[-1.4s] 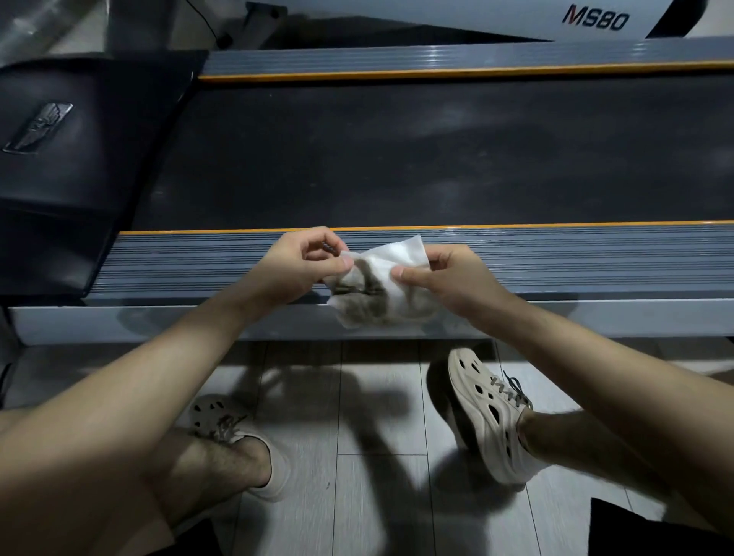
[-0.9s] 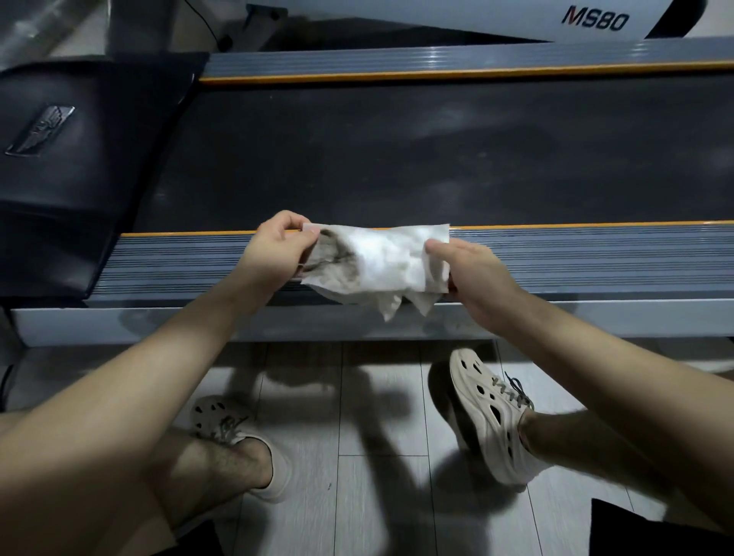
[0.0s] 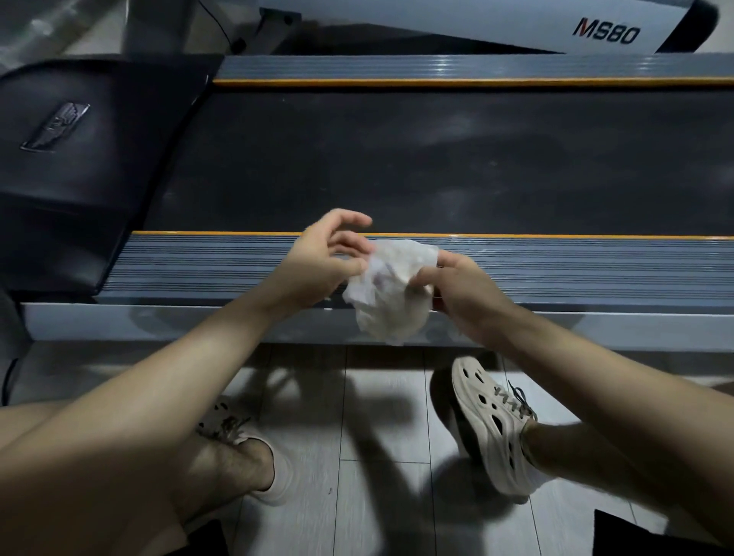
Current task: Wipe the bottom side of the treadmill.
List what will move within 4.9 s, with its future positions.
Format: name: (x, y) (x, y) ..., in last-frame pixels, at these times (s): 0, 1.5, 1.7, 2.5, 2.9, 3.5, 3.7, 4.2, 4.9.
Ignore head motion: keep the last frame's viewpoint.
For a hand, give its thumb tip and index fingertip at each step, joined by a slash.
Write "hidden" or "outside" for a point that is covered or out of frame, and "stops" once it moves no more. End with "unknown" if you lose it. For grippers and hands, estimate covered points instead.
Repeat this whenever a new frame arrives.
white cleaning wipe: (391, 287) (382, 329) (361, 348) (446, 292) (648, 384) (535, 325) (618, 328) (583, 330) (525, 274)
left hand: (367, 269)/(362, 231) (369, 314)/(366, 308) (341, 325)/(339, 305) (346, 322)/(348, 307) (437, 318)/(449, 291) (467, 309)/(527, 270) (468, 306)/(531, 270) (478, 307)/(517, 266) (321, 351)/(331, 279)
right hand: (412, 284)/(399, 270) (373, 315)/(379, 308) (373, 344)/(382, 355) (464, 332)/(460, 293) (632, 400)/(635, 378) (510, 304)/(522, 316) (596, 310)/(609, 329) (553, 328)/(581, 328) (528, 311)/(526, 297)

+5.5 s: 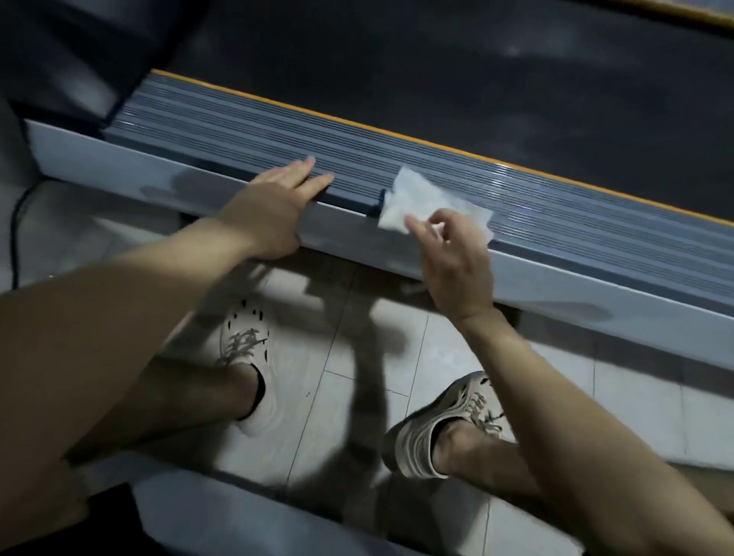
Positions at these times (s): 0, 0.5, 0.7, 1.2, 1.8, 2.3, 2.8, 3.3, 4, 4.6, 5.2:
white cleaning wipe: (429, 206) (385, 240) (365, 234) (300, 185) (376, 244) (311, 218) (218, 187) (157, 170) (238, 227) (235, 221) (133, 170)
left hand: (293, 239)/(333, 170) (248, 226)/(294, 165) (243, 227)/(289, 166) (205, 214)/(227, 142) (182, 214)/(206, 146) (115, 269)/(119, 240) (116, 237)/(100, 187) (109, 244)/(100, 211) (100, 264)/(97, 243) (97, 260)/(94, 243) (109, 250)/(100, 227)
right hand: (447, 234)/(433, 216) (402, 261)/(386, 243) (397, 260)/(372, 246) (323, 245)/(325, 220) (402, 266)/(357, 255) (333, 250)/(307, 241) (252, 223)/(219, 214) (203, 212)/(171, 200) (243, 229)/(214, 220) (249, 232)/(221, 222) (174, 206)/(138, 190)

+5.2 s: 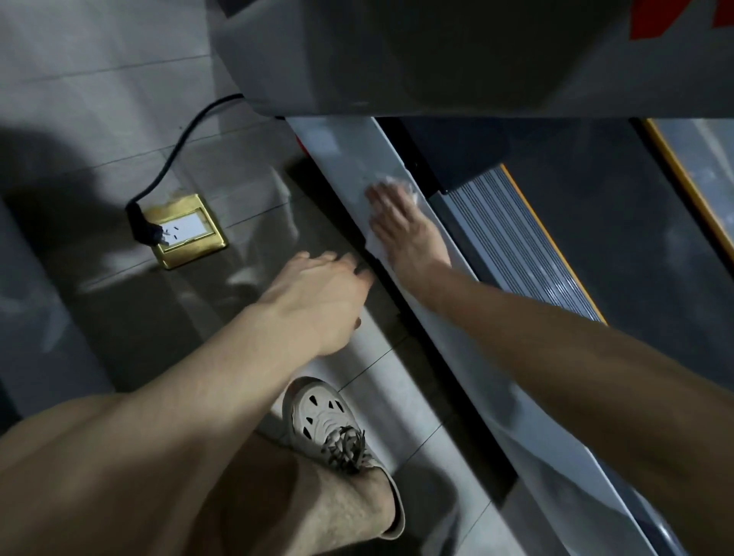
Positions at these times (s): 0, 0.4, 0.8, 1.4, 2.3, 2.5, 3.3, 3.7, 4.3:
white cleaning wipe: (390, 206) (425, 298) (464, 372) (361, 135) (399, 149) (463, 260) (488, 342) (600, 461) outside
left hand: (360, 305)/(362, 270) (368, 328)/(374, 285) (372, 343)/(372, 303) (302, 257)/(290, 220) (349, 289)/(345, 258) (332, 310)/(325, 284) (422, 377)/(436, 352) (525, 378)/(546, 358) outside/(722, 545)
right hand: (394, 262)/(375, 222) (433, 332)/(410, 299) (472, 399)/(443, 368) (361, 204)/(345, 168) (384, 226)/(370, 187) (437, 298)/(424, 253) (485, 396)/(469, 361) (579, 489)/(575, 454) outside

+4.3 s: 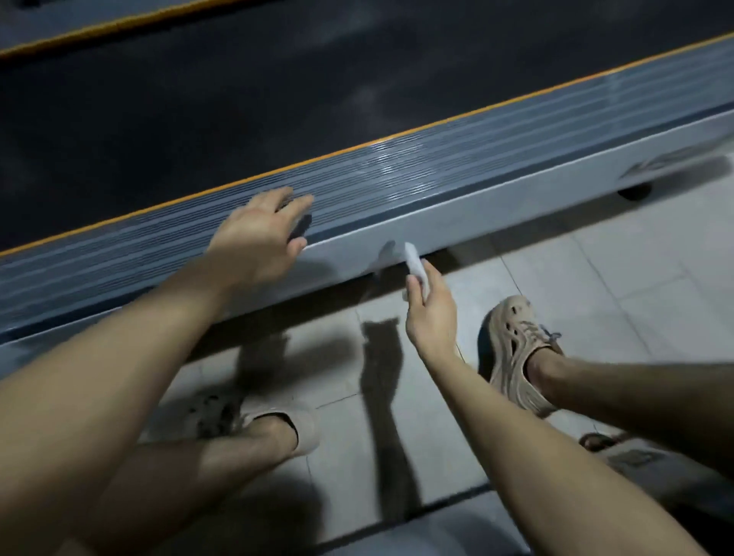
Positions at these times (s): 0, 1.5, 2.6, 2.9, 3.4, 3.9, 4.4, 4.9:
white cleaning wipe: (415, 269) (462, 218) (536, 183) (652, 149) (648, 172) (715, 144) outside outside
left hand: (300, 238)/(303, 194) (330, 234)/(364, 185) (566, 125)/(584, 106) (558, 127)/(591, 106) (604, 110)/(604, 102) (699, 93)/(716, 77) (709, 90)/(720, 75) (700, 95)/(710, 79)
right hand: (409, 273)/(416, 257) (481, 204)/(482, 226) (542, 177)/(559, 181) (671, 142)/(653, 154) (659, 160)/(640, 179) (709, 142)/(708, 157) outside outside

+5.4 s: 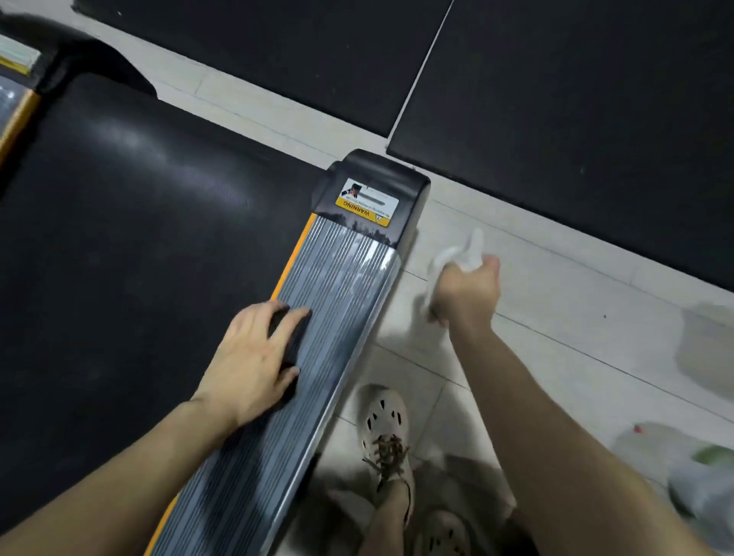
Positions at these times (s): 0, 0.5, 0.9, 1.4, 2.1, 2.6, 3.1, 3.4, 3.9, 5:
white cleaning wipe: (454, 264) (331, 211) (302, 221) (358, 243) outside outside hidden hidden hidden outside
left hand: (298, 378)/(299, 314) (323, 348)/(306, 249) (319, 349)/(306, 242) (305, 317)/(309, 243) outside outside unknown
right hand: (450, 276)/(460, 272) (357, 226)/(345, 221) (320, 232)/(306, 224) (397, 263)/(364, 257) outside outside unknown

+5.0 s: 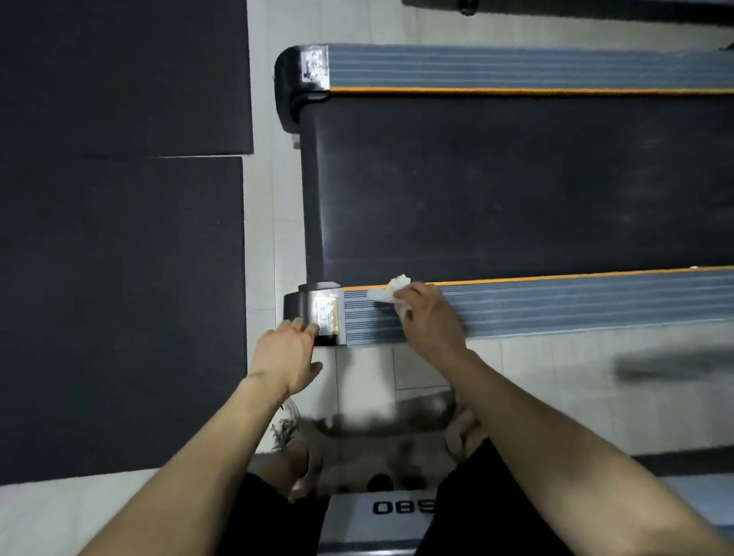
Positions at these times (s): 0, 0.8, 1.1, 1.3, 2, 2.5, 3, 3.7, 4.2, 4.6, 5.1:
white cleaning wipe: (393, 293) (376, 306) (438, 290) (386, 308) (384, 311) (379, 310) (373, 286) (417, 284) (309, 309) (302, 326) (285, 321)
left hand: (322, 361)/(314, 328) (367, 351)/(353, 287) (368, 353)/(354, 287) (372, 355)/(354, 286) (332, 344)/(321, 310) (329, 346)/(321, 309) (330, 346)/(313, 307) (324, 352)/(304, 331) (316, 366)/(292, 338) (307, 372)/(291, 337) (306, 376)/(292, 341)
right hand: (411, 308)/(401, 299) (383, 321)/(376, 309) (434, 305)/(432, 294) (393, 322)/(388, 314) (382, 327)/(378, 313) (375, 325)/(374, 313) (369, 299)/(365, 291) (413, 299)/(411, 290) (318, 318)/(311, 313) (319, 334)/(306, 335) (301, 324)/(288, 324)

